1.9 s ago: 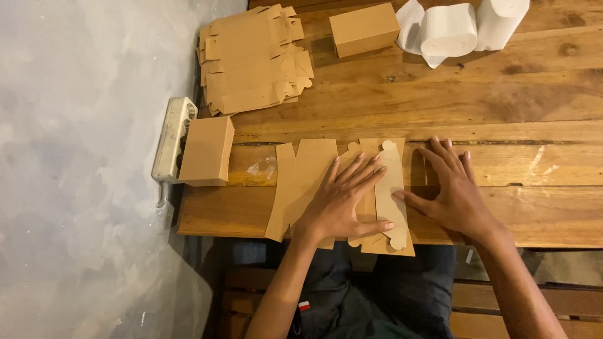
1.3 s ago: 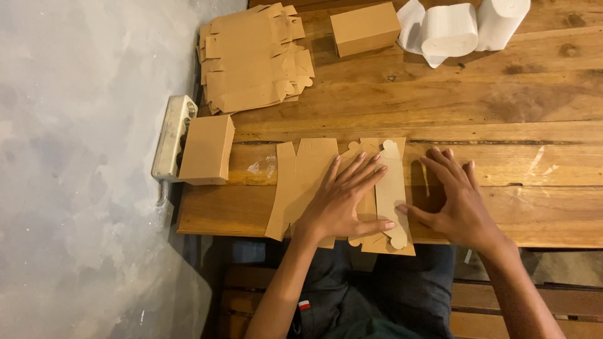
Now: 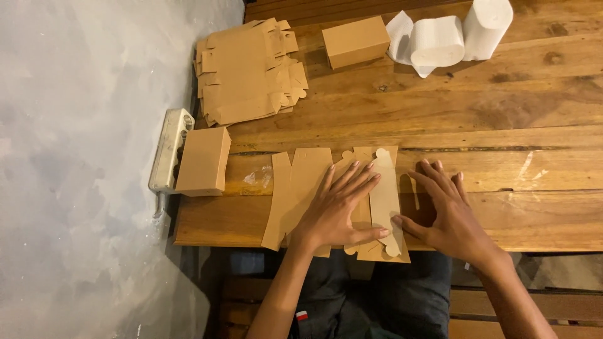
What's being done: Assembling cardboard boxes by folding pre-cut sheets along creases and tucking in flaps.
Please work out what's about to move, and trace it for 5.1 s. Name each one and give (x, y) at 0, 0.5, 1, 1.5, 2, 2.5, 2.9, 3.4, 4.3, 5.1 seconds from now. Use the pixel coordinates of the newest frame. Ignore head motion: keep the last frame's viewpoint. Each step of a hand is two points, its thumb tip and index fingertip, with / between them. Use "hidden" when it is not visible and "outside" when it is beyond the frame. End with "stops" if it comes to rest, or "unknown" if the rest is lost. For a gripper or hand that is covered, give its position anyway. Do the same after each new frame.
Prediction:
flat die-cut cardboard box blank: (336, 202) (337, 203) (337, 203) (337, 203) (337, 202) (337, 203) (336, 202) (337, 203) (355, 179) (376, 156)
left hand: (388, 239)/(380, 177) (388, 238)/(381, 177) (387, 238)/(381, 177) (387, 234)/(381, 175) (386, 234)/(382, 175) (387, 237)/(381, 178) (385, 233)/(381, 176) (387, 232)/(366, 159) (336, 252)/(324, 184) (397, 100)/(394, 99)
right hand: (395, 222)/(405, 172) (392, 193)/(404, 145) (391, 190)/(404, 145) (399, 229)/(406, 172) (390, 189)/(403, 144) (391, 182)/(402, 141) (391, 212)/(402, 164) (392, 229)/(378, 174) (444, 184)/(455, 171) (386, 215)/(382, 227)

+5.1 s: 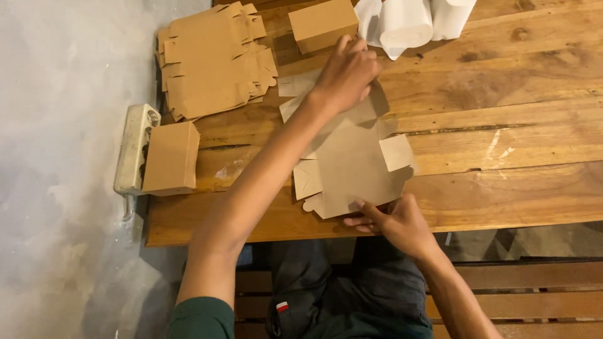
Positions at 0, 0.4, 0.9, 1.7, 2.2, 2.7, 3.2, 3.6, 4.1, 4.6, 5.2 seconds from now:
flat die-cut cardboard box blank: (347, 143) (345, 145) (323, 150) (322, 153) (321, 154) (321, 154) (328, 157) stops
left hand: (366, 84)/(363, 83) (378, 189)/(368, 146) (347, 223)/(344, 181) (356, 236)/(351, 212) (355, 236)/(351, 212) (355, 236)/(351, 214) (355, 236)/(353, 218) stops
right hand: (356, 202)/(354, 215) (381, 226)/(394, 229) (367, 220)/(358, 210) (359, 201)/(364, 159) (365, 217)/(371, 174) (361, 204)/(371, 161) (360, 202)/(373, 161) (370, 221)/(378, 174) (362, 204)/(371, 159) (371, 224)/(378, 172) (366, 213)/(372, 166)

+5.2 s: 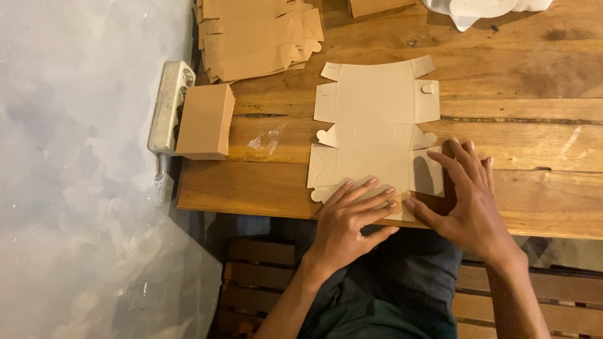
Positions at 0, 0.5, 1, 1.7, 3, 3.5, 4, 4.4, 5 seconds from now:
flat die-cut cardboard box blank: (375, 138) (371, 138) (374, 132) (375, 125) stops
left hand: (396, 225)/(398, 207) (352, 211)/(337, 188) (348, 218)/(337, 198) (352, 193)/(349, 190) (356, 188)/(359, 160) (356, 199)/(360, 164) (355, 180)/(358, 163) (355, 198)/(363, 160) (355, 183)/(359, 161)
right hand: (412, 204)/(426, 152) (406, 200)/(422, 160) (411, 198)/(391, 162) (399, 198)/(373, 191) (413, 199)/(367, 194) stops

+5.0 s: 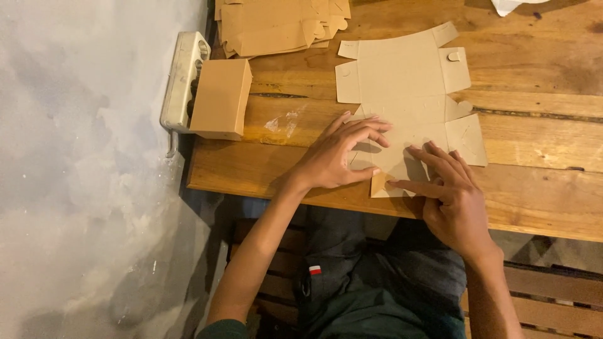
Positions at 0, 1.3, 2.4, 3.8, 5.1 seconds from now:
left hand: (379, 173)/(385, 150) (379, 179)/(387, 162) (378, 156)/(364, 152) (448, 190)/(443, 142) (448, 190)/(442, 141)
right hand: (439, 191)/(392, 183) (444, 183)/(419, 160) (459, 148)/(470, 144) (458, 144)/(470, 123) (457, 161)/(476, 131)

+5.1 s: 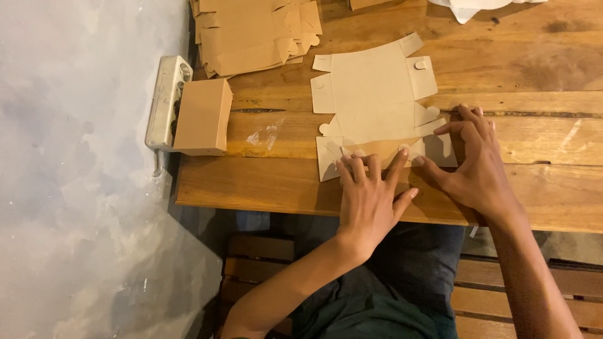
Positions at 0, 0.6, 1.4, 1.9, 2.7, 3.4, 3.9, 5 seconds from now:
flat die-cut cardboard box blank: (375, 117) (373, 115) (374, 116) (374, 117) (375, 114) (372, 114) (376, 123) (410, 168)
left hand: (417, 192)/(407, 145) (406, 190)/(390, 142) (346, 155)/(346, 129) (348, 161)/(346, 132) (350, 171)/(347, 131) (355, 181)/(344, 134) (355, 196)/(365, 186) (417, 200)/(411, 145)
right hand: (422, 163)/(437, 133) (420, 140)/(429, 118) (409, 171)/(358, 163) (408, 168)/(358, 164) (400, 165)/(371, 159) (420, 153)/(410, 130) (454, 170)/(440, 161) (496, 144)/(485, 134)

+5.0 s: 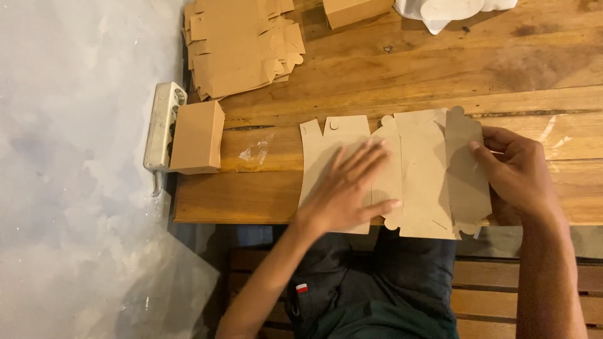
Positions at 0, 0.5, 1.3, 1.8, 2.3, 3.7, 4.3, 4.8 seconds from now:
flat die-cut cardboard box blank: (394, 173) (393, 173) (349, 171) (353, 170) stops
left hand: (400, 204)/(392, 151) (386, 204)/(390, 156) (321, 151)/(317, 117) (380, 202)/(378, 146) (383, 214)/(376, 144) (382, 230)/(360, 136) stops
right hand: (473, 145)/(463, 136) (474, 172)/(479, 152) (362, 181)/(353, 166) (393, 211)/(388, 180) (387, 196)/(399, 142) (381, 241)/(364, 200) (375, 184)/(365, 145) (372, 116)/(387, 81)

